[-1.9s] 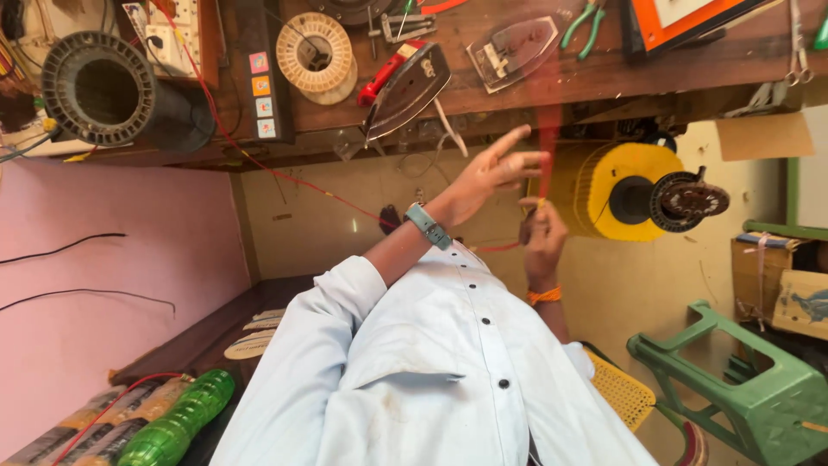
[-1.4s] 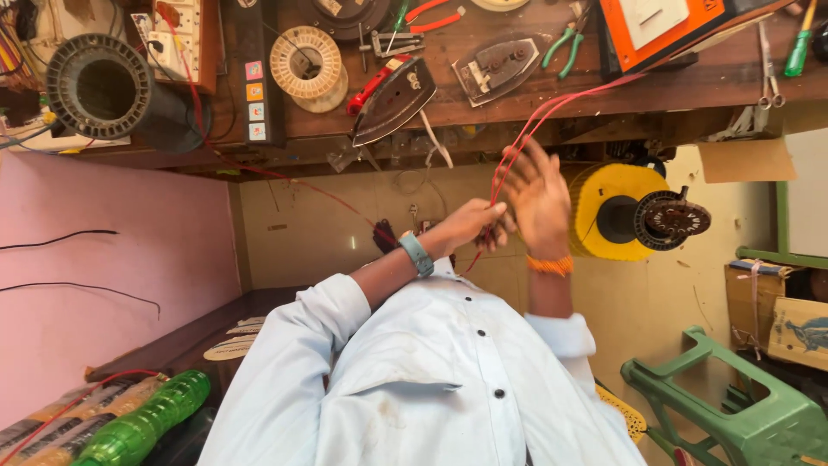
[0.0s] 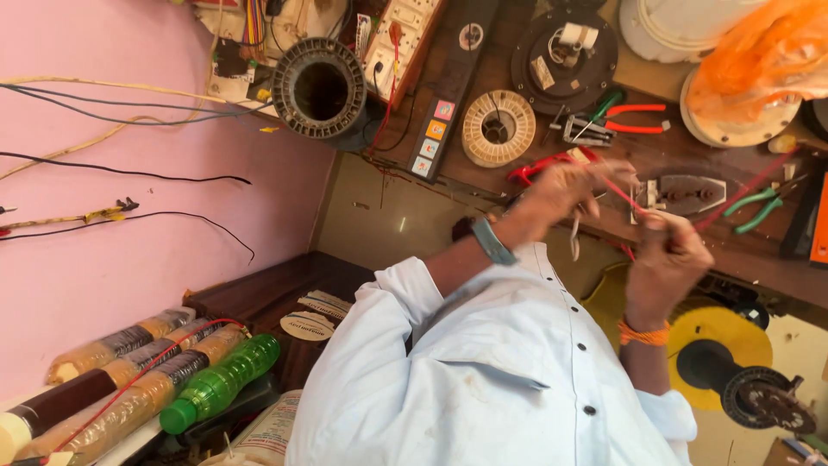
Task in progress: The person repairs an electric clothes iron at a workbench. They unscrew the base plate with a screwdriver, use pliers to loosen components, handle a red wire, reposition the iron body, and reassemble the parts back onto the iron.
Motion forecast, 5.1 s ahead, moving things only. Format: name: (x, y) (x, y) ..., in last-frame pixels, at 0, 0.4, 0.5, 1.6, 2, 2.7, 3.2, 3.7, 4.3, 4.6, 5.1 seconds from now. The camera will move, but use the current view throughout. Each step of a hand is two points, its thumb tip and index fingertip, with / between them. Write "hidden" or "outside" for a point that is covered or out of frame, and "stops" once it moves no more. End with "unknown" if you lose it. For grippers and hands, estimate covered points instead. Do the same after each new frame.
red test lead wire: (624, 197) (708, 339) (723, 350) (639, 290) (663, 278) (705, 347) (717, 354) (658, 264) (627, 280) (615, 290) (613, 264)
left hand: (588, 162)/(614, 165) (457, 37)/(441, 51) (454, 36)/(440, 46) (617, 219)/(616, 213) (678, 244)/(680, 242) (637, 215)/(637, 198) (631, 210)/(630, 199) (648, 255)/(649, 252) (620, 199)/(612, 205) (612, 200)/(604, 208) (616, 201)/(606, 209)
right hand: (655, 215)/(645, 218) outside/(813, 331) outside/(824, 357) (747, 279)/(735, 260) (681, 264)/(671, 249) (758, 326)/(749, 324) (781, 338)/(769, 334) (657, 277)/(648, 274) (719, 270)/(711, 250) (714, 272)/(708, 254) (653, 260)/(646, 261)

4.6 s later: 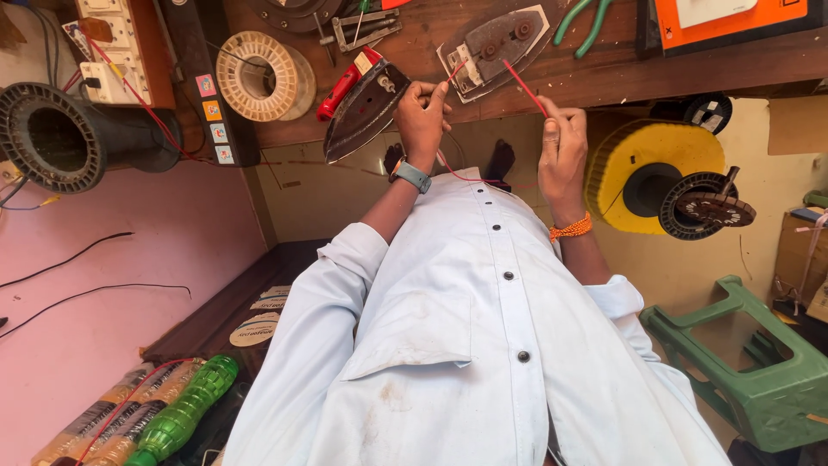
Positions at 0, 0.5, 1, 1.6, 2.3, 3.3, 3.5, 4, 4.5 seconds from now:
red test lead wire: (479, 180) (475, 151) (474, 164) (473, 169) (483, 168) (485, 169) (482, 171) (477, 180) (476, 182)
left hand: (443, 82)/(442, 95) (447, 81)/(446, 93) (450, 81)/(449, 93) (450, 80)/(447, 92) (455, 78)/(452, 92) (461, 79)/(458, 91) (462, 78)/(459, 89) (453, 99)/(453, 103) (454, 104)/(454, 111)
right hand: (551, 119)/(546, 97) (506, 128)/(503, 131) (520, 127)/(523, 120) (524, 129)/(527, 115) (549, 106)/(553, 97) (538, 92)/(539, 83) (533, 101)/(533, 92) (568, 104)/(566, 98) (569, 108)/(567, 102)

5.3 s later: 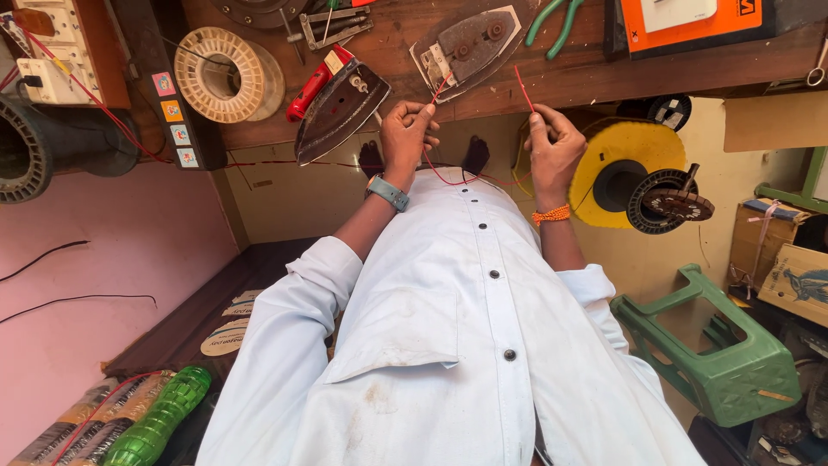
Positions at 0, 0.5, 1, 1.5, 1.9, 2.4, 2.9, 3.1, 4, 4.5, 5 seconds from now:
right hand: (534, 114)/(533, 106) (508, 107)/(509, 96) (536, 81)/(535, 73) (520, 78)/(516, 75) (512, 84)/(507, 82) (538, 102)/(534, 97) (520, 107)/(523, 100) (520, 106)/(523, 98) (551, 103)/(550, 95) (518, 111)/(519, 103) (518, 111)/(518, 105)

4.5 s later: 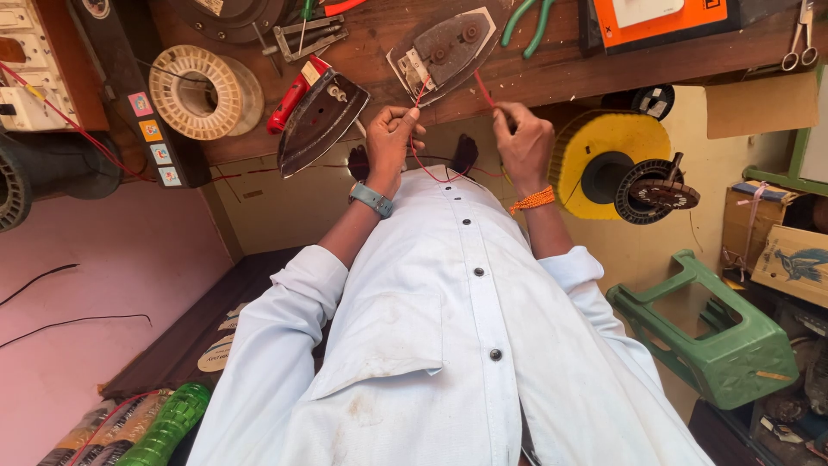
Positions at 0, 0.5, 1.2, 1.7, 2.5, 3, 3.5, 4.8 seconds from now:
red test lead wire: (442, 181) (442, 184) (443, 180) (446, 182) (444, 178) (434, 86) (591, 222) (230, 196)
iron body with red handle: (320, 116) (320, 116) (320, 116) (320, 116) (320, 116) (320, 116) (320, 116) (337, 101)
left hand: (414, 109)/(414, 117) (414, 112)/(414, 119) (417, 114)/(416, 120) (417, 118)/(419, 123) (411, 123)/(415, 121) (443, 80)/(449, 69) outside (310, 145)/(296, 132)
right hand: (500, 110)/(501, 102) (500, 110)/(500, 104) (460, 97)/(460, 88) (487, 90)/(483, 82) (492, 115)/(488, 124) (465, 78)/(465, 88) (661, 197)/(654, 189) (510, 62)/(499, 58)

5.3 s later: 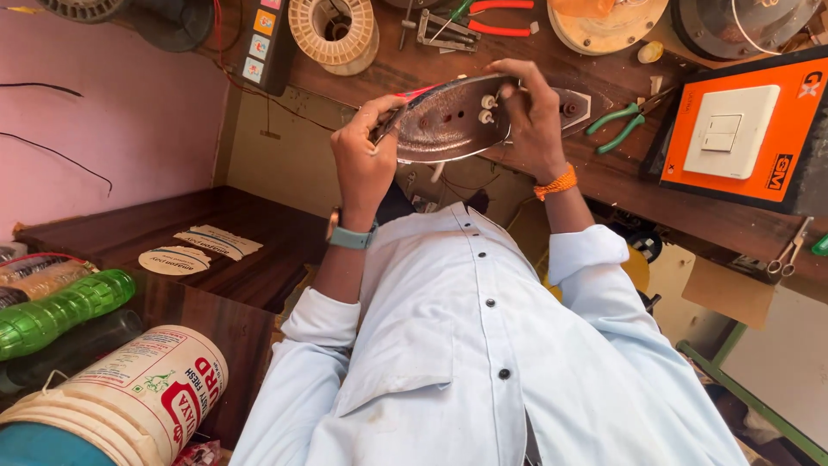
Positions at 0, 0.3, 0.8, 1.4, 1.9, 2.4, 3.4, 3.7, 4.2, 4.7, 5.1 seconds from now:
iron body with red handle: (446, 119) (449, 146) (388, 118) (484, 106) (505, 115) (504, 124) (558, 156) (409, 181) (287, 356) (281, 355) (253, 341)
left hand: (398, 118)/(400, 96) (367, 154)/(338, 96) (353, 154)/(345, 122) (444, 140)/(438, 106) (456, 150)/(453, 118) (430, 131)/(425, 124) (484, 176)/(482, 152) (390, 200)/(383, 188) (296, 353)/(283, 331) (273, 362)/(261, 338) (261, 337)/(256, 319)
right hand: (500, 88)/(496, 67) (484, 119)/(473, 117) (515, 126)/(508, 117) (530, 113)/(533, 100) (502, 126)/(509, 101) (456, 112)/(451, 104) (511, 138)/(508, 120) (457, 170)/(457, 166) (413, 224)/(414, 224) (353, 223)/(369, 222) (171, 143)/(176, 137)

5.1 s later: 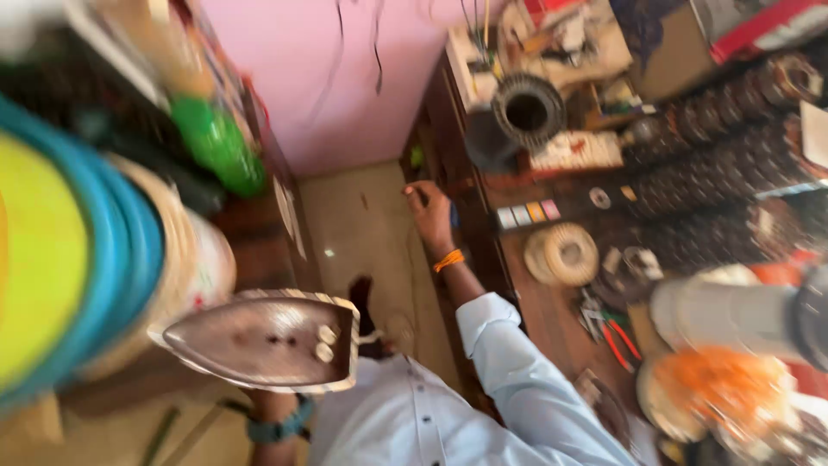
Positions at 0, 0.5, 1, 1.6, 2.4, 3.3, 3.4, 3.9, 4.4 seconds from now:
iron body with red handle: (265, 340) (299, 287) (296, 262) (368, 206) (526, 358) (532, 355) (530, 356) (517, 419) (532, 406)
small dark sandpaper piece: hidden hidden hidden hidden (559, 413) (617, 435) (569, 437) (587, 421) outside
left hand: (254, 339)/(257, 316) (287, 241)/(294, 234) (307, 195)/(315, 194) (337, 204)/(340, 193) (510, 346)/(504, 346) (509, 341)/(503, 340) (506, 342)/(501, 344) (495, 415)/(483, 376) (519, 415)/(503, 373)
right hand: (408, 186)/(411, 185) (473, 38)/(486, 25) (478, 37)/(480, 39) (464, 313)/(456, 295) (556, 420)/(569, 425) (594, 432)/(604, 437) (585, 431)/(593, 435) (580, 433)/(594, 437) outside

